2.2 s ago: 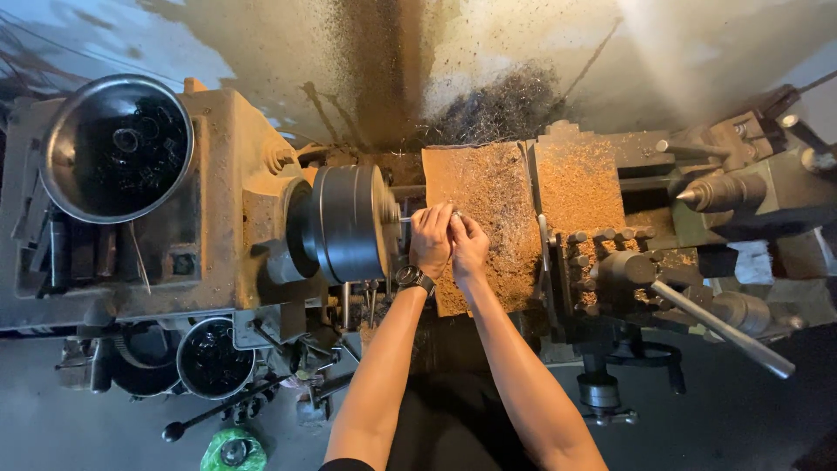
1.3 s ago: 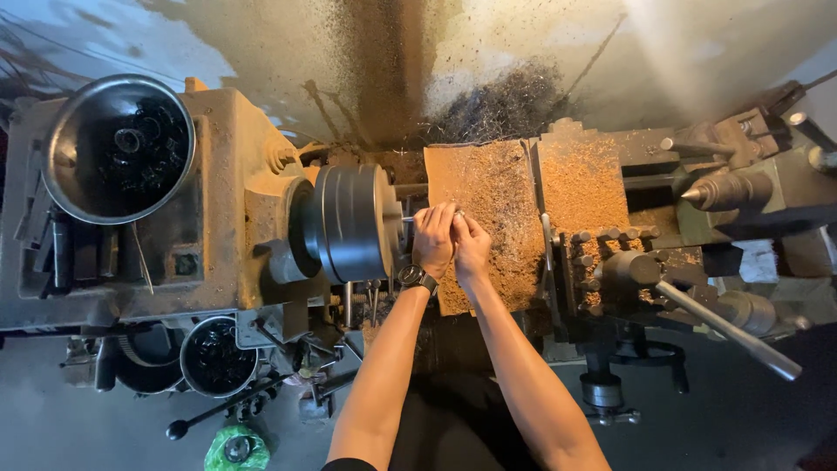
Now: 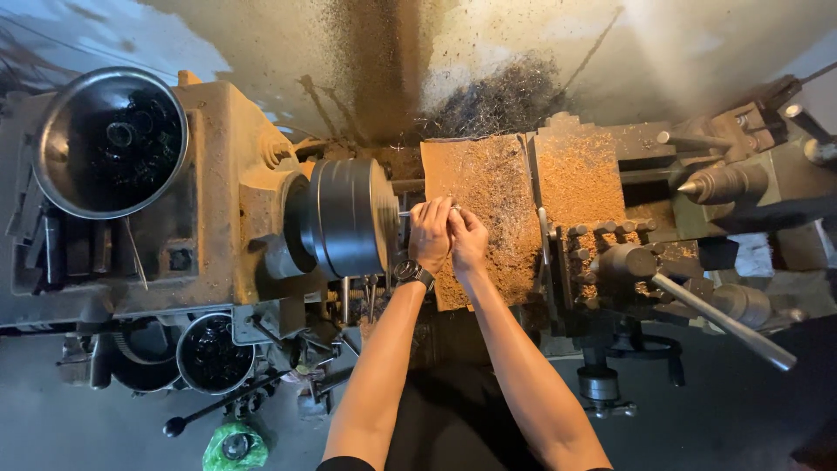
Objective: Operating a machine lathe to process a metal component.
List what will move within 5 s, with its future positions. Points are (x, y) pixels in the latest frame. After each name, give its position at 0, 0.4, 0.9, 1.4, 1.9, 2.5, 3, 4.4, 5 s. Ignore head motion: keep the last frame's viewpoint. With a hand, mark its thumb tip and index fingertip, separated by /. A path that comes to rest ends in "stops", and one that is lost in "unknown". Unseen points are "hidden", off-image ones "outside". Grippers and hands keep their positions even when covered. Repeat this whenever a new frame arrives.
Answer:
small metal ring part: (456, 209) (455, 209) (454, 207) (453, 206) (452, 206) (456, 206) (456, 206) (455, 206) (485, 257)
left hand: (450, 212)/(450, 197) (451, 213)/(450, 198) (449, 212)/(448, 196) (448, 209)/(448, 194) (447, 210)/(447, 194) (449, 210)/(449, 197) (450, 212)/(451, 197) (450, 210)/(450, 198) (459, 270)/(470, 265)
right hand: (454, 208)/(451, 203) (454, 208)/(448, 207) (455, 208)/(448, 205) (455, 208)/(448, 206) (455, 207)/(449, 207) (456, 207)/(450, 213) (459, 206)/(451, 208) (453, 207)/(447, 206) (479, 258)/(493, 239)

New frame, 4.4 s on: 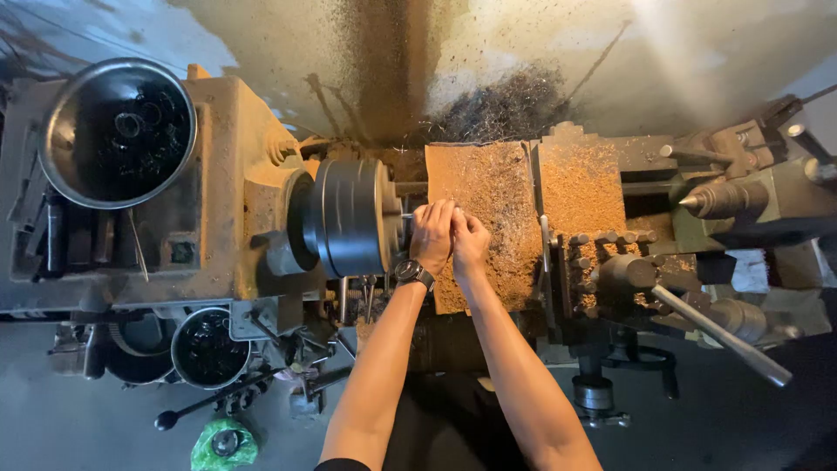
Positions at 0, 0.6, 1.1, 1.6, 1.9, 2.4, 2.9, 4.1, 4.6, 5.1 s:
small metal ring part: (458, 211) (487, 262) (476, 271) (483, 227) (458, 216) stops
left hand: (453, 214)/(453, 202) (460, 274)/(471, 269) (458, 271)/(481, 269) (461, 246)/(464, 228) (454, 230)/(451, 201) (452, 214)/(452, 199) stops
right hand: (456, 211)/(449, 210) (481, 262)/(496, 244) (470, 278)/(482, 259) (484, 227)/(481, 221) (459, 217)/(454, 213) (458, 216)/(452, 217) (460, 212)/(451, 217) (458, 212)/(452, 223) (461, 212)/(452, 214) (461, 214)/(453, 211)

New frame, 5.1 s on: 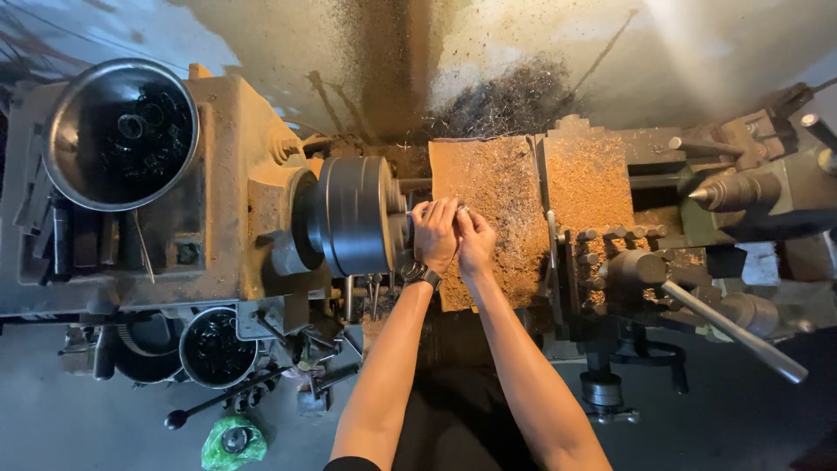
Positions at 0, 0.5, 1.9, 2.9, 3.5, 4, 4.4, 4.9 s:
small metal ring part: (462, 208) (460, 210) (494, 277) (61, 165) hidden hidden hidden hidden
left hand: (457, 210)/(456, 198) (458, 211)/(457, 199) (464, 295)/(465, 284) (84, 170)/(27, 155) (142, 392)/(136, 387) (218, 332)/(208, 322) (229, 334)/(213, 332) (323, 383)/(331, 378)
right hand: (465, 210)/(458, 206) (462, 209)/(456, 207) (486, 284)/(501, 261) (434, 341)/(433, 324) (269, 423)/(257, 406) (312, 415)/(308, 396) (324, 399)/(320, 380) (383, 366)/(379, 340)

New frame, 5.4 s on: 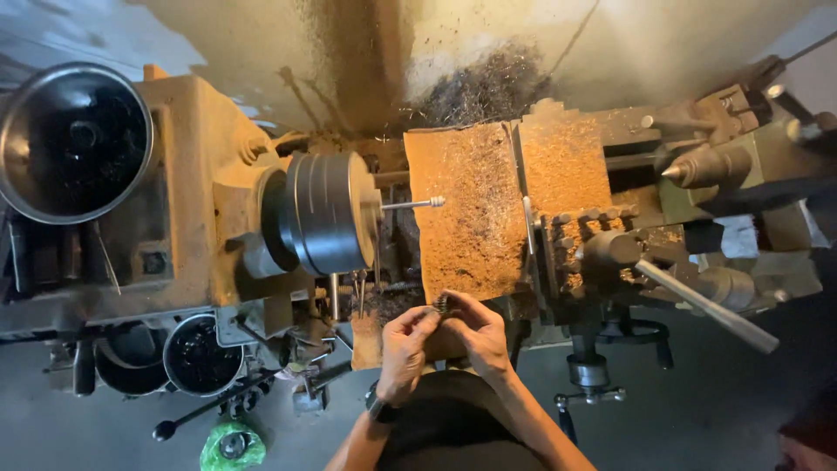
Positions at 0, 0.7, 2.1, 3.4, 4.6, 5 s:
small metal ring part: (443, 306) (443, 201) stops
left hand: (430, 316)/(436, 308) (435, 207)/(437, 184) (436, 201)/(436, 187) stops
right hand: (447, 322)/(447, 294) (442, 204)/(437, 201) (440, 198)/(434, 203) (444, 199)/(438, 197) (441, 196)/(434, 199) (442, 195)/(434, 204)

